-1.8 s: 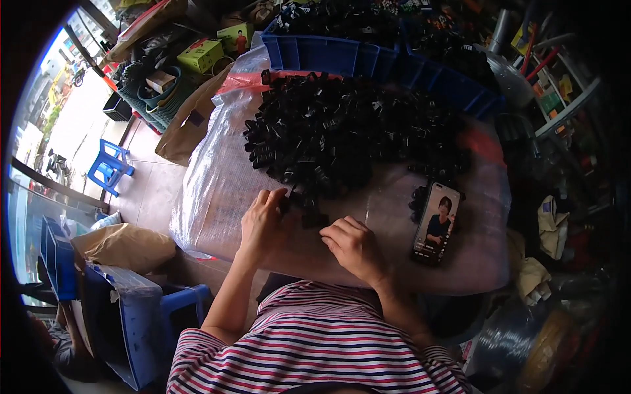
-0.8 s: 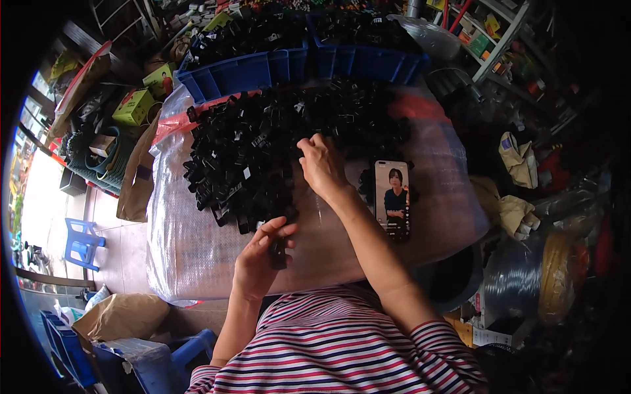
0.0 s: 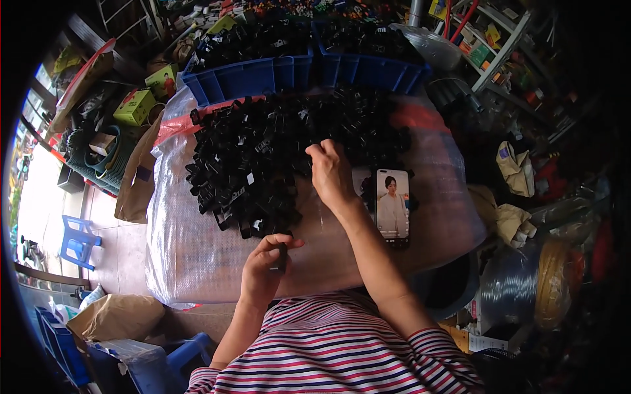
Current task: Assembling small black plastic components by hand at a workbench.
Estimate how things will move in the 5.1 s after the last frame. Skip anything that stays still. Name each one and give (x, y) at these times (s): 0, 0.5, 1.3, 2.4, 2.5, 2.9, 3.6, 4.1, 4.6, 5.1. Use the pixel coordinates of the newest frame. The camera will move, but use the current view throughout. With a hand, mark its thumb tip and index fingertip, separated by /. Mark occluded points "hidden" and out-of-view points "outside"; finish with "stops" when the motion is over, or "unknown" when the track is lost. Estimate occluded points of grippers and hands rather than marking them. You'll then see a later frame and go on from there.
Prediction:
stack of black plastic clips: (281, 258) (290, 250) (288, 236) (279, 247) (279, 248) (273, 259) (262, 248) (259, 245) (269, 248) (264, 255)
left hand: (274, 250)/(287, 234) (280, 253)/(289, 229) (280, 243)/(280, 221) (279, 254)/(275, 231) (279, 255)/(275, 232) (264, 258)/(271, 240) (265, 256)/(258, 232) (265, 254)/(258, 228) (283, 253)/(277, 228) (272, 253)/(266, 234)
right hand: (317, 161)/(309, 152) (353, 167)/(349, 163) (302, 241)/(301, 220) (286, 260)/(285, 239) (286, 260)/(286, 238) (283, 266)/(287, 250) (274, 246)/(277, 227) (315, 167)/(316, 160) (293, 251)/(288, 235) (283, 254)/(282, 231)

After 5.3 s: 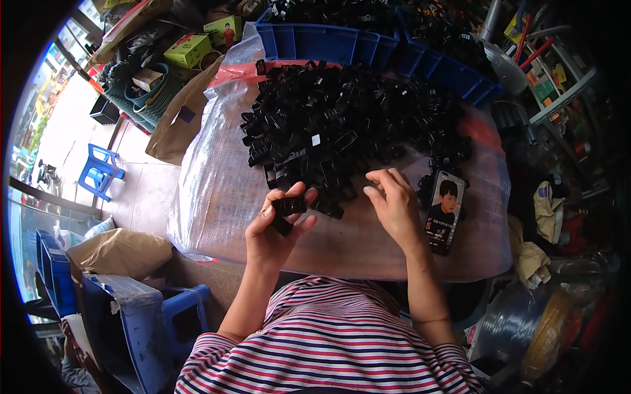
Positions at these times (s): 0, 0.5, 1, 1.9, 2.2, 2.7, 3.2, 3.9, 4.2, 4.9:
stack of black plastic clips: (287, 211) (315, 224) (308, 221) (314, 224) (310, 227) (299, 230) (312, 217) (302, 199) (290, 204) (274, 219)
black plastic clip: hidden hidden hidden (391, 171) (391, 171) (388, 176) (334, 215) hidden hidden hidden
left hand: (268, 210)/(281, 192) (318, 232)/(321, 209) (303, 228)/(308, 206) (324, 230)/(323, 209) (320, 235)/(318, 211) (286, 222)/(302, 199) (311, 218)/(315, 200) (292, 193)/(301, 173) (278, 196)/(288, 176) (257, 213)/(272, 191)
right hand: (369, 188)/(372, 172) (335, 240)/(333, 213) (381, 166)/(382, 155) (335, 235)/(340, 209) (336, 230)/(334, 215) (401, 179)/(390, 166) (330, 223)/(333, 203) (377, 142)/(377, 130) (378, 140)/(383, 136) (310, 271)/(307, 254)

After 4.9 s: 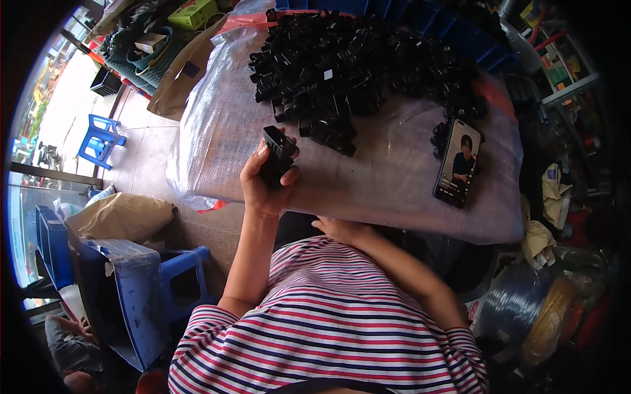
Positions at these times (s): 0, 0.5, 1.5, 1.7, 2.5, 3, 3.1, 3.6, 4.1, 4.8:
stack of black plastic clips: (277, 158) (279, 159) (333, 153) (326, 153) (317, 150) (307, 172) (281, 164) (271, 94) outside hidden
black plastic clip: hidden (342, 181) (369, 138) (352, 145) (341, 152) (371, 150) (364, 157) (392, 106) outside hidden
left hand: (260, 150)/(277, 129) (264, 152)/(280, 133) (338, 160)/(342, 138) (337, 161)/(339, 140) (328, 156)/(327, 131) (298, 163)/(303, 156) (262, 148)/(284, 138) (255, 73)/(279, 64) outside outside
right hand: (314, 224)/(310, 206) (347, 188)/(343, 174) (371, 151)/(378, 127) (354, 161)/(362, 136) (338, 165)/(346, 145) (345, 189)/(349, 156) (386, 163)/(379, 142) (384, 116)/(383, 91) outside outside

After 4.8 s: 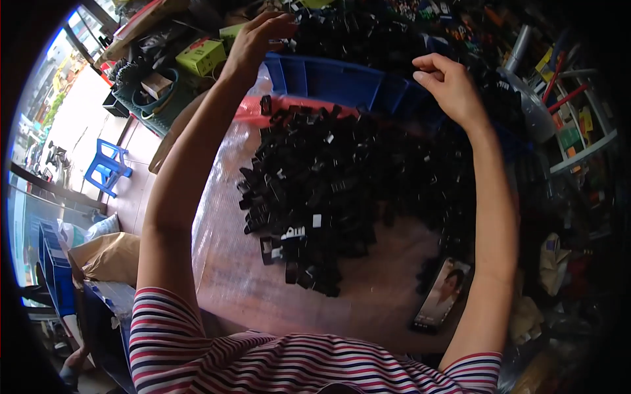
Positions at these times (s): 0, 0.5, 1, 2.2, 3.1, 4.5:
stack of black plastic clips: hidden hidden (318, 278) (322, 281) (318, 283) (330, 289)
left hand: (281, 18)/(293, 16) (309, 272)/(315, 260) (322, 288)/(321, 260) (306, 282)/(321, 258) (315, 293)/(321, 259) (328, 284)/(337, 264)
right hand: (418, 74)/(415, 63) (358, 282)/(358, 267) (326, 283)/(329, 269) (387, 221)/(390, 213) (325, 297)/(327, 280) (353, 302)/(354, 277)

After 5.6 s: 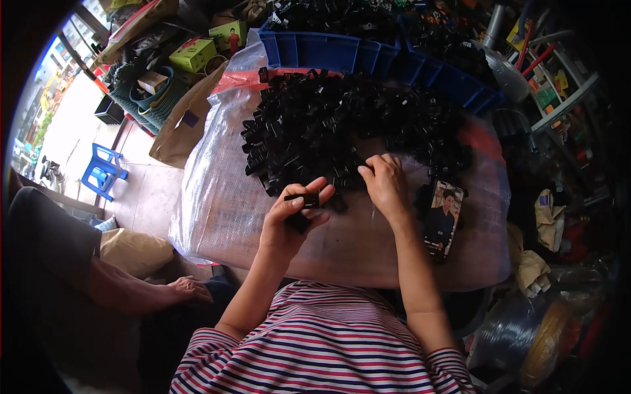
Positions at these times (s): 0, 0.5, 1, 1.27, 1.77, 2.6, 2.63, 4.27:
stack of black plastic clips: (301, 209) (299, 212) (314, 215) (313, 219) (306, 227) (322, 19) (324, 19) hidden
left hand: (296, 199)/(303, 185) (301, 206)/(307, 190) (317, 216)/(319, 198) (321, 221)/(319, 199) (315, 224)/(310, 204) (341, 23)/(333, 8) (342, 22)/(334, 8) (328, 219)/(333, 198)
right hand: (363, 164)/(369, 159) (379, 142)/(393, 141) (334, 223)/(340, 197) (331, 229)/(333, 212) (325, 224)/(328, 214) (347, 212)/(349, 195) (347, 213)/(349, 195) (396, 152)/(406, 144)

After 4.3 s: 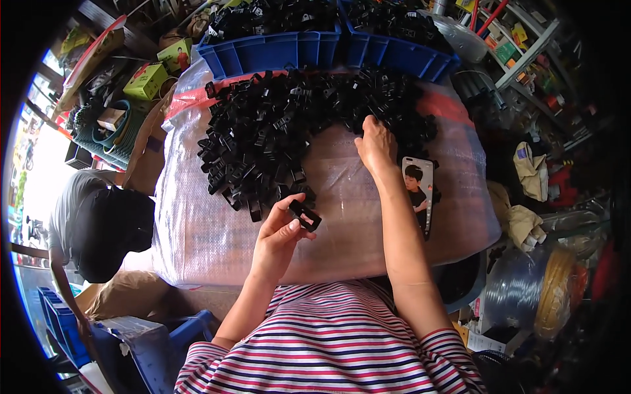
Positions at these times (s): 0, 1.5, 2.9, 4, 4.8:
stack of black plastic clips: (305, 216) (308, 216) (237, 217) (297, 212) (295, 217)
left hand: (296, 220)/(299, 198) (302, 224)/(302, 197) (230, 214)/(235, 198) (300, 222)/(303, 199) (309, 221)/(299, 193)
right hand: (357, 137)/(365, 127) (316, 229)/(316, 210) (317, 174)/(315, 157) (310, 218)/(308, 198) (308, 227)/(311, 206)

